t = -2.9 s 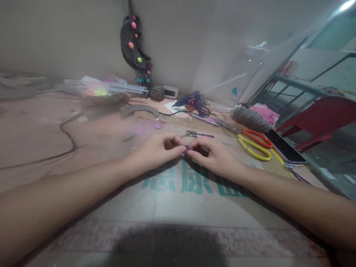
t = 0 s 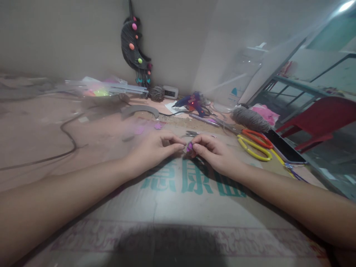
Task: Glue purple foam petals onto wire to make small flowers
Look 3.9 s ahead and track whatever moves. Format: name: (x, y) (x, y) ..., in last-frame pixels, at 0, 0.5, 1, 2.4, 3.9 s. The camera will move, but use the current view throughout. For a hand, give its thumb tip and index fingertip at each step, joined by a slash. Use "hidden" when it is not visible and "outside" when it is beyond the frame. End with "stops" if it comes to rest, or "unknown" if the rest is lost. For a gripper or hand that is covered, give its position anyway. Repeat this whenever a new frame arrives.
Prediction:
left hand: (185, 146)/(184, 149) (181, 141)/(183, 144) (187, 147)/(186, 151) (187, 152)/(190, 144) (184, 145)/(186, 147)

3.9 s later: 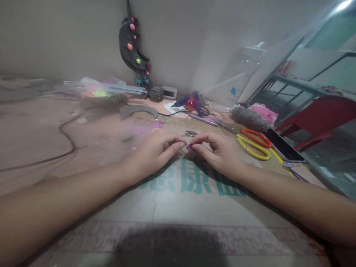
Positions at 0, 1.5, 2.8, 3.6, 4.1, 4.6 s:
left hand: (183, 145)/(185, 147) (183, 152)/(185, 150) (184, 150)/(187, 149) (184, 145)/(181, 156) (187, 151)/(184, 149) (183, 149)/(182, 155)
right hand: (193, 146)/(192, 146) (187, 150)/(188, 156) (189, 147)/(191, 157) (191, 146)/(191, 155) (189, 151)/(189, 156) (188, 153)/(188, 157)

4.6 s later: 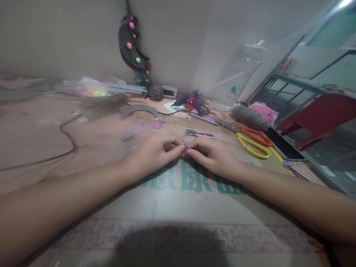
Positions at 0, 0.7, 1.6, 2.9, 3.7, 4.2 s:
purple foam flower on grey loop: (185, 149) (187, 145) (186, 141) (184, 143) (185, 146) (186, 147)
left hand: (183, 148)/(182, 154) (183, 143)/(179, 150) (181, 140)/(178, 147) (185, 149)/(179, 154) (187, 151)/(182, 153) (181, 147)/(182, 150)

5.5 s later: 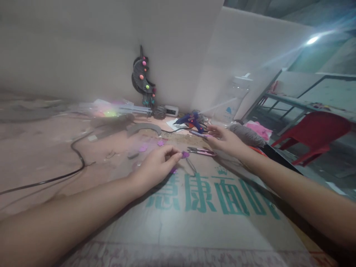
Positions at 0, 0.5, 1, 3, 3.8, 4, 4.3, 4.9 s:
purple foam flower on grey loop: (186, 155) (185, 153) (183, 151) (182, 150) (181, 151) (181, 151) (180, 150) (183, 152)
blue hot glue gun: (190, 119) (188, 118) (210, 111) hidden hidden (209, 160) (208, 161) (202, 115)
left hand: (182, 154)/(182, 159) (184, 153)/(179, 160) (180, 151)/(178, 158) (179, 152)/(175, 159) (180, 151)/(176, 159) (180, 152)/(175, 160) (178, 150)/(173, 159) (180, 153)/(177, 161)
right hand: (207, 136)/(206, 127) (188, 126)/(191, 122) (202, 121)/(201, 125) unknown

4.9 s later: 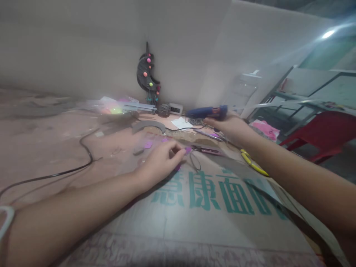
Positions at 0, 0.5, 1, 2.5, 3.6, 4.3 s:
purple foam flower on grey loop: (189, 150) (189, 152) (189, 151) (194, 162) (192, 160) (191, 161)
blue hot glue gun: (208, 113) (192, 114) (195, 117) stops
left hand: (186, 151)/(182, 158) (186, 151)/(182, 159) (186, 151)/(181, 158) (190, 164)/(187, 169) (189, 161)/(186, 167) (192, 165)/(187, 167)
right hand: (204, 120)/(205, 118) (192, 120)/(193, 123) (205, 121)/(207, 125) (194, 158)/(195, 159) (193, 162)/(194, 164) (193, 159)/(196, 166)

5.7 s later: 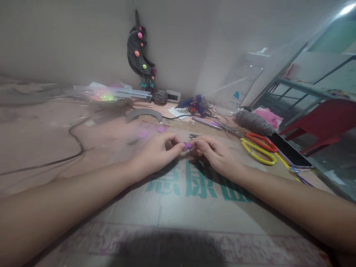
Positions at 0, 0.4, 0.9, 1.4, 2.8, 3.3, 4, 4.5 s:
right hand: (195, 141)/(192, 152) (191, 145)/(191, 137) (193, 150)/(189, 147) (190, 151)/(190, 152) (204, 135)/(204, 131) (204, 139)/(205, 135) (207, 140)/(208, 140) (202, 136)/(205, 130)

